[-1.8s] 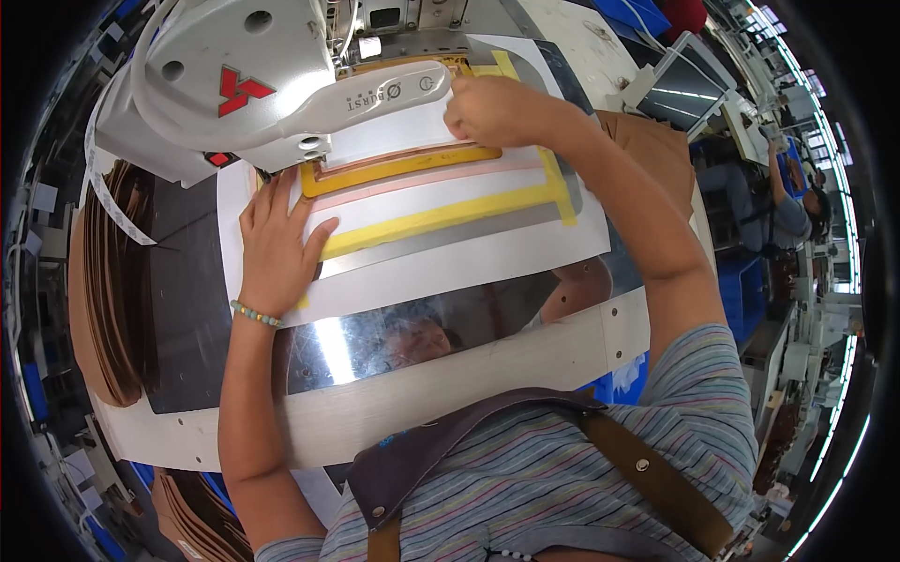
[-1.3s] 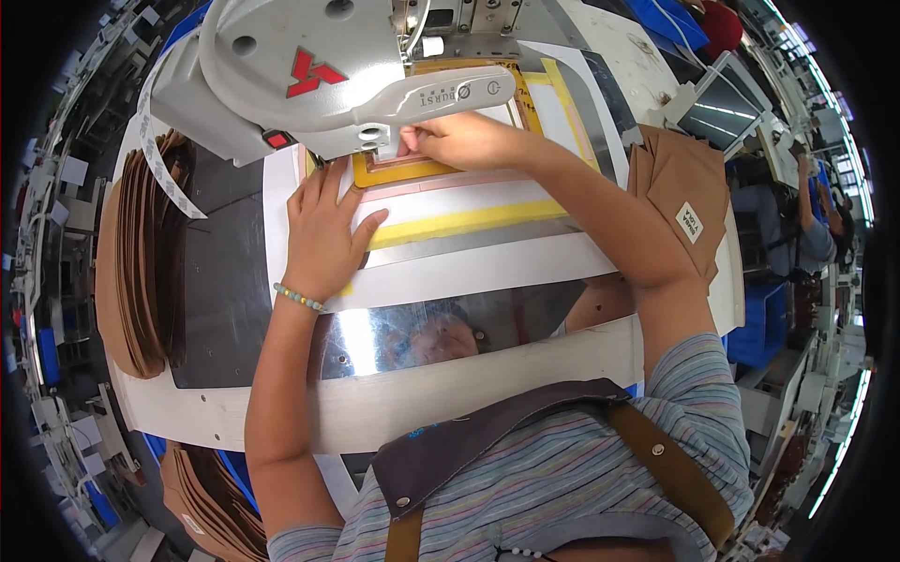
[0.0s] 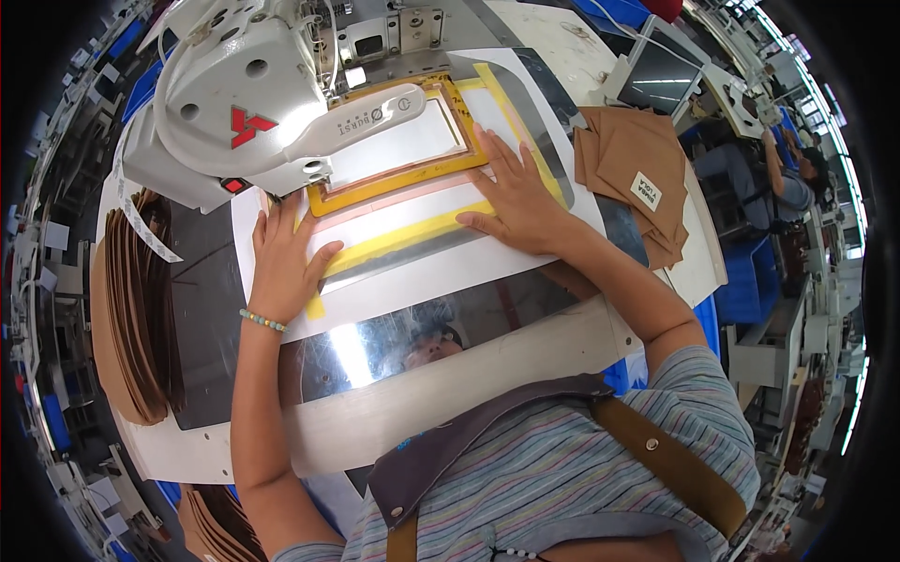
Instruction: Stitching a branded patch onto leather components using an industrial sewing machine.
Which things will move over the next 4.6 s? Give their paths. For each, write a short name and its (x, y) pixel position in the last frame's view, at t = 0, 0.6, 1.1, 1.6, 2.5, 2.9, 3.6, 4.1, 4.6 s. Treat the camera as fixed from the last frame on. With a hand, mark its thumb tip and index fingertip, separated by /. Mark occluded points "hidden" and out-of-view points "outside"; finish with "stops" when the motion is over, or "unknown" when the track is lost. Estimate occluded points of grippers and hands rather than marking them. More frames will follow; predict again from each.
large brown leather panel: (107, 323) (107, 323) (107, 323) (107, 323) (100, 363) (102, 350) (127, 341) (234, 311) (248, 267)
left hand: (336, 244)/(315, 205) (335, 241)/(315, 202) (336, 241)/(316, 205) (346, 239)/(323, 202) (109, 301)/(109, 292) (113, 294)/(114, 294) (190, 309)/(186, 280) (256, 378)/(256, 364) (200, 379)/(198, 368)
right hand: (460, 220)/(469, 169) (494, 156)/(504, 126) (458, 146)/(458, 154) (365, 154)/(357, 165) (429, 178)/(418, 183) (430, 178)/(422, 180) (422, 229)/(401, 229) (366, 287)/(340, 280) (365, 252)/(368, 254)

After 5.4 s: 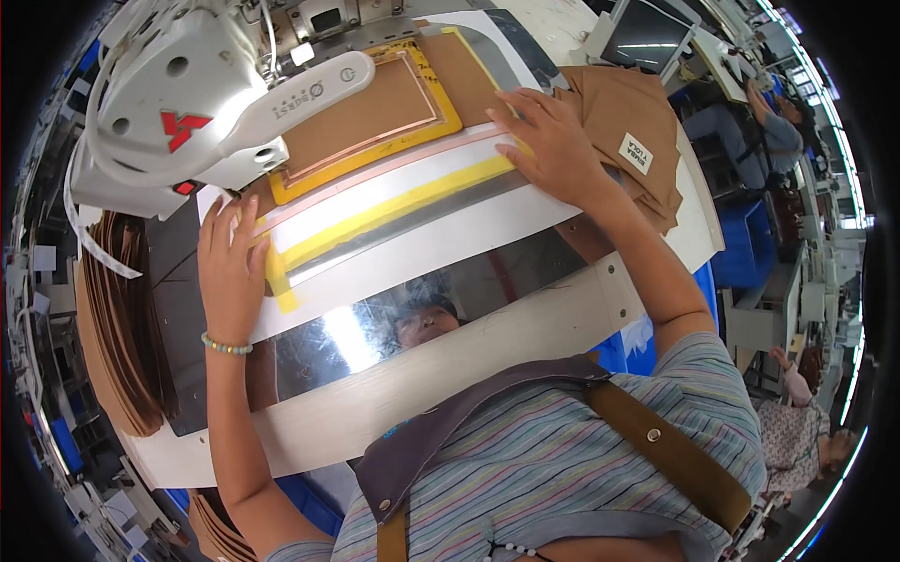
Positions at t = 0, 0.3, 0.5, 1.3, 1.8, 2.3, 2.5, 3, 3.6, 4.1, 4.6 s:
large brown leather panel: (363, 121) (368, 125) (367, 125) (356, 124) (369, 127) (375, 121) (374, 117) (379, 169) stops
brown patch with white brand label: (630, 133) (630, 133) (630, 133) (630, 133) (630, 133) (630, 133) (625, 129) (363, 116) (363, 120) (353, 121) (353, 117)
left hand: (261, 236)/(257, 207) (270, 250)/(258, 216) (266, 249)/(253, 217) (279, 251)/(265, 217) (273, 253)/(261, 221) (262, 251)/(255, 217) (259, 254)/(249, 219) (264, 206)/(260, 183) (269, 181)/(280, 155) (281, 159)/(284, 130) (269, 160)/(269, 141)
right hand: (509, 145)/(503, 119) (504, 157)/(498, 119) (503, 161)/(494, 125) (510, 152)/(499, 123) (507, 159)/(499, 125) (642, 128)/(645, 121) (631, 145)/(638, 145) (378, 98)/(365, 88) (328, 164)/(303, 170) (325, 173)/(296, 184) (327, 171)/(301, 177)

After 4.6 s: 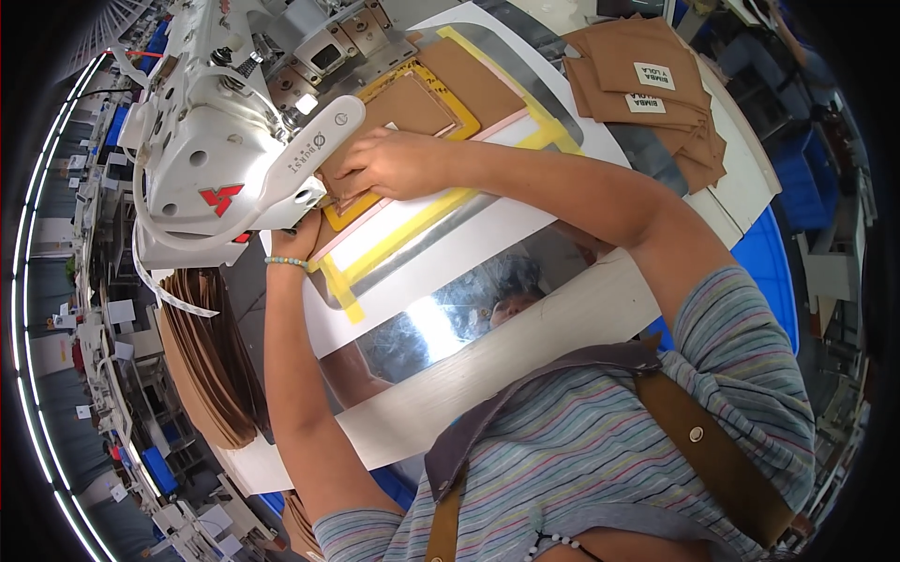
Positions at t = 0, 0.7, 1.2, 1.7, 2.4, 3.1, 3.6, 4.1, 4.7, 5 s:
brown patch with white brand label: (385, 133) (397, 126) (409, 151) (409, 167) (408, 186) (381, 176) (382, 177) (383, 178) (389, 179) (410, 192)
translucent white strips: hidden hidden hidden hidden hidden (694, 268) (687, 256) (694, 259) (745, 268) (785, 221)
left hand: (320, 188)/(316, 171) (326, 183)/(327, 168) (309, 204)/(306, 192) (314, 262)/(313, 237) (360, 232)/(364, 214) (345, 235)/(349, 211) unknown
right hand: (371, 189)/(350, 199) (380, 169)/(351, 180) (371, 162)/(347, 169) (374, 188)/(352, 196) (777, 166)/(777, 153) (695, 290)/(690, 294) (691, 261)/(688, 274) (701, 267)/(700, 274) (760, 272)/(755, 271) (802, 249)/(794, 234)

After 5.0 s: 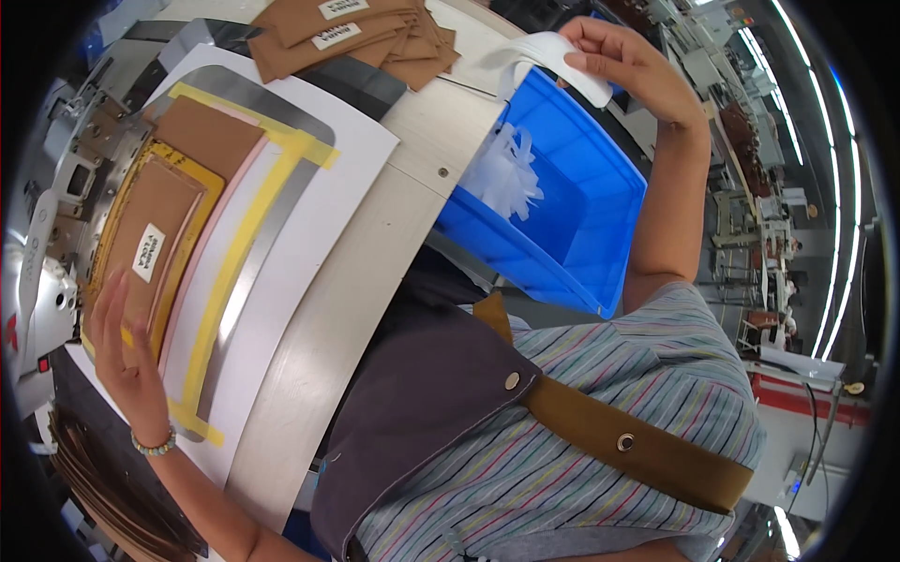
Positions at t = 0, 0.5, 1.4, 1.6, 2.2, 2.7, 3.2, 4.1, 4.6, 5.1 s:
translucent white strips: (534, 53) (246, 251) (222, 297) (220, 289) stops
left hand: (137, 315)/(124, 276) (251, 311)/(159, 235) (208, 361)/(171, 339) (203, 370)/(166, 351) (210, 373)/(174, 357) (176, 329)/(144, 293) (169, 307)/(141, 271) (178, 260)/(158, 224) (196, 197)/(169, 168) (166, 274)/(145, 244)
right hand: (567, 62)/(551, 58) (240, 227)/(224, 218) (253, 257)/(210, 243) (245, 216)/(205, 191) (254, 234)/(222, 190) (203, 208)/(176, 194) (183, 200)/(167, 170) (180, 186)/(168, 172) (184, 162)/(169, 152) (189, 168)/(167, 170)

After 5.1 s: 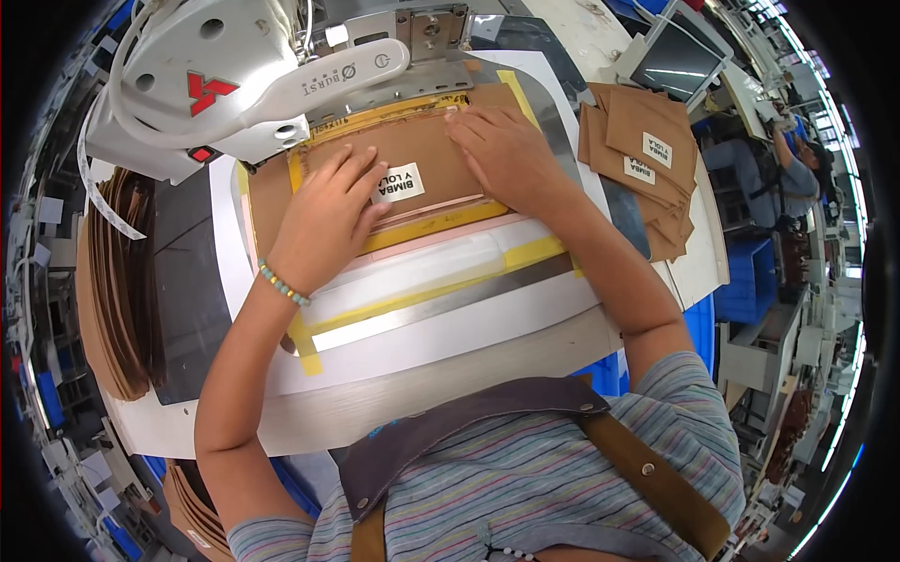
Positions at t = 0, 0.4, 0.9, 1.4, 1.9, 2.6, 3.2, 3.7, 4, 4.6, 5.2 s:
brown patch with white brand label: (397, 170) (389, 177) (379, 181) (337, 193) (296, 209) (237, 240) (226, 253) (223, 246) (223, 228) (219, 199) (241, 163)
left hand: (378, 209)/(382, 166) (374, 221)/(369, 171) (368, 216)/(360, 172) (366, 214)/(357, 173) (358, 213)/(348, 174) (319, 218)/(308, 179) (299, 259)/(305, 213) (304, 268)/(317, 222) (301, 263)/(318, 221) (294, 213)/(311, 181) (263, 194)/(277, 172)
right hand: (469, 152)/(452, 131) (468, 155)/(455, 131) (457, 157)/(446, 134) (427, 161)/(408, 142) (391, 171)/(374, 154) (379, 202)/(356, 172) (363, 252)/(329, 237) (360, 254)/(332, 240) (354, 251)/(329, 231) (371, 186)/(368, 177) (375, 180)/(367, 170)

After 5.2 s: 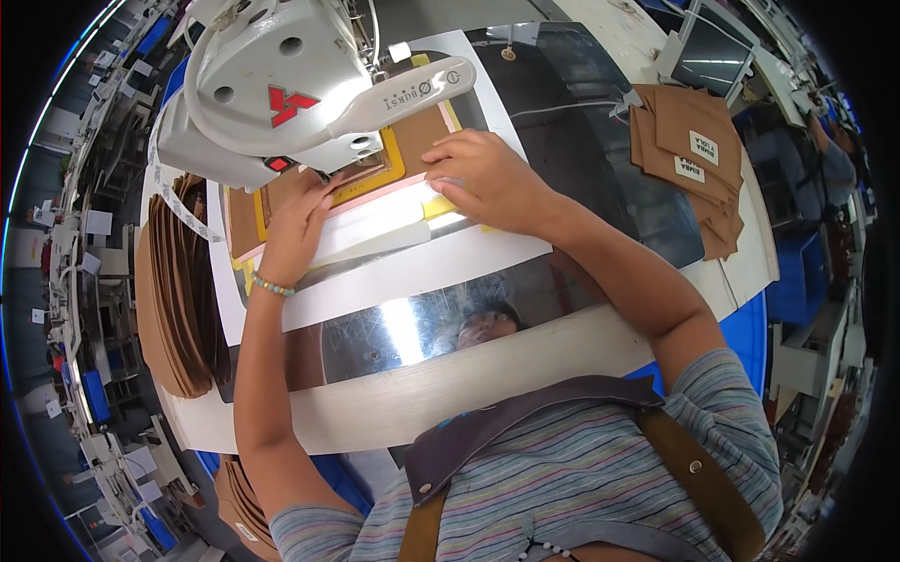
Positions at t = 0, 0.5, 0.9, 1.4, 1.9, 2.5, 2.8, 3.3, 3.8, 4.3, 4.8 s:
large brown leather panel: (330, 171) (330, 171) (356, 158) (441, 122) (273, 207) (244, 503) (267, 505) (255, 527) stops
brown patch with white brand label: (319, 173) (332, 175) (332, 175) (436, 125) (235, 260) (247, 506) (268, 513) (260, 535) stops
translucent white strips: (349, 235) (349, 235) (349, 235) (455, 208) (419, 252) (414, 272) (407, 272) (451, 219) (447, 215) (430, 210) (428, 215)
left hand: (329, 204)/(341, 182) (236, 229)/(228, 208) (259, 211)/(253, 189) (334, 177)/(311, 167) (219, 200)/(216, 194) outside/(255, 560) (292, 543)/(290, 551) (256, 321)/(249, 299) (412, 254)/(389, 230) (388, 221)/(376, 218) (381, 218)/(379, 212)
right hand: (440, 187)/(432, 178) (468, 187)/(454, 170) (545, 168)/(539, 156) (446, 225)/(429, 200) (475, 193)/(458, 177) (465, 203)/(447, 185) (470, 204)/(451, 185) (458, 217)/(433, 197) (461, 225)/(430, 206) (446, 212)/(432, 186) (425, 224)/(417, 208)

